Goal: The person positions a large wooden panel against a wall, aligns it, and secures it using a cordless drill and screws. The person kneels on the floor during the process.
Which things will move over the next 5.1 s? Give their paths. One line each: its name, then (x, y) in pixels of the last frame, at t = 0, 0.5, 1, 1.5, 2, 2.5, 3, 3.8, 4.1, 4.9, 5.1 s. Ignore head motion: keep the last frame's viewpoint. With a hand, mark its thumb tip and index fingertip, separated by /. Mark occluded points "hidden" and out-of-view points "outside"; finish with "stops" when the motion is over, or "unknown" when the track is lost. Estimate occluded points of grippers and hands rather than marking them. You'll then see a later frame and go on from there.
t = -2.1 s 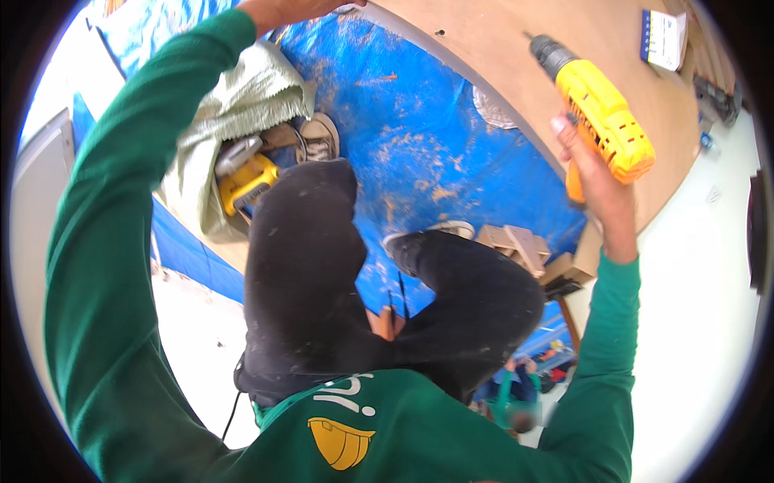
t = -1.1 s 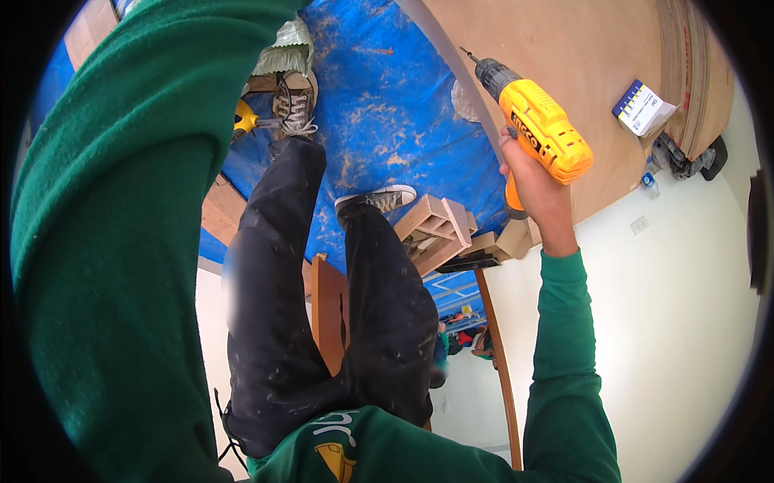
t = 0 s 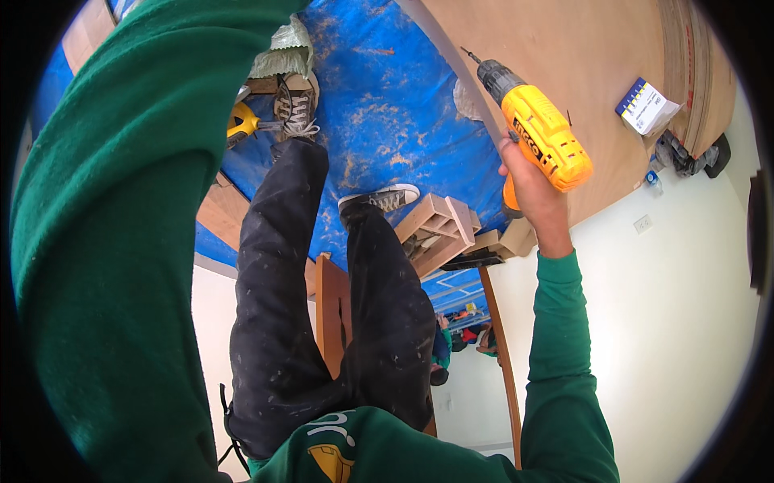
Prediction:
yellow cordless drill: (538, 128) (530, 123) (525, 127) (514, 119) (512, 113) (503, 112) (436, 224) (446, 262) (457, 254) (551, 224) (569, 219)
left hand: outside outside outside outside (418, 1)/outside (418, 0)/outside (439, 48)/(466, 31) (484, 87)/(496, 83) (156, 145)/(172, 128) (84, 284)/(77, 255) (61, 297)/(58, 270)
right hand: (501, 143)/(504, 135) (498, 148)/(524, 126) (497, 152)/(520, 127) (494, 140)/(505, 111) (492, 136)/(499, 106) (507, 129)/(514, 110) (455, 241)/(470, 222) (454, 270)/(472, 254) (454, 268)/(476, 258) (529, 236)/(529, 227) (548, 223)/(547, 223)

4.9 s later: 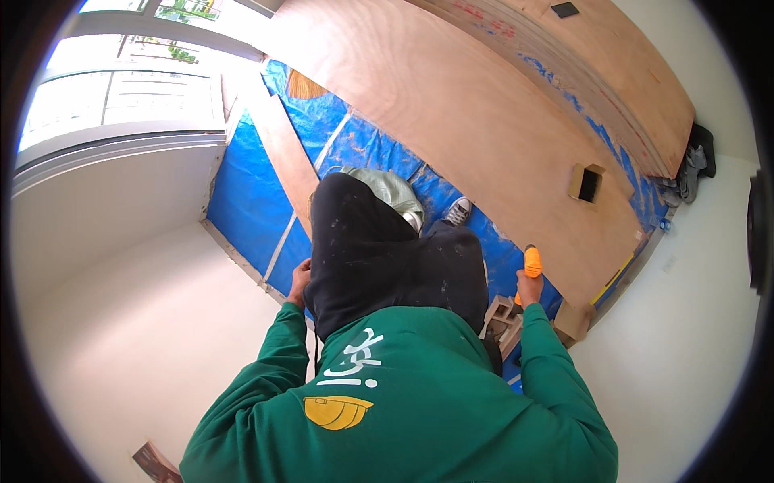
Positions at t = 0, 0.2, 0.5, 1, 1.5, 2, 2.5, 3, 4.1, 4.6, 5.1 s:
yellow cordless drill: (532, 264) (542, 259) (536, 245) (466, 238) (391, 182) (406, 197) (410, 189) (409, 189) (437, 162) stops
black screw: hidden hidden hidden hidden (382, 175) (401, 172) (406, 169) (408, 163) hidden hidden hidden
left hand: (320, 262)/(317, 254) (292, 265)/(292, 257) (262, 243)/(264, 240) (301, 125)/(308, 127) (380, 177)/(383, 180) (395, 168)/(402, 169) (404, 164)/(411, 166) (406, 161)/(411, 163) (428, 155)/(436, 154) stops
right hand: (519, 272)/(523, 271) (529, 264)/(531, 265) (523, 250)/(525, 253) (444, 237)/(453, 235) (375, 192)/(386, 187) (390, 203)/(401, 194) (396, 190)/(402, 190) (396, 192)/(403, 188) (424, 173)/(431, 174) stops

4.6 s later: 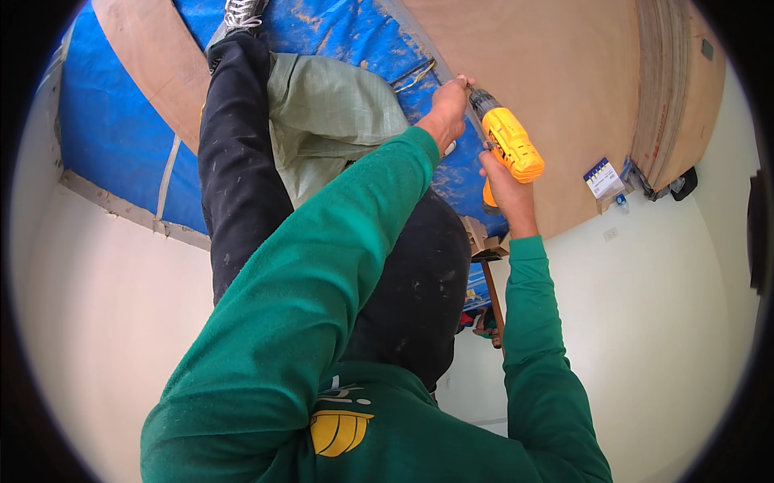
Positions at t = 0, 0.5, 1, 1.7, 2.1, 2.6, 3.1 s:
yellow cordless drill: (508, 140) (507, 140) (504, 137) (470, 131) (456, 180) (568, 211) (507, 1)
left hand: (462, 75)/(475, 81) (461, 76)/(473, 82) (461, 74)/(468, 79) (431, 65)/(442, 76) (197, 41)/(209, 40) (94, 87)/(106, 86) (37, 162)/(49, 157)
right hand: (484, 155)/(486, 150) (484, 154)/(487, 145) (481, 152)/(484, 147) (467, 148)/(480, 148) (439, 201)/(445, 186) (520, 229)/(525, 216) (440, 10)/(444, 14)

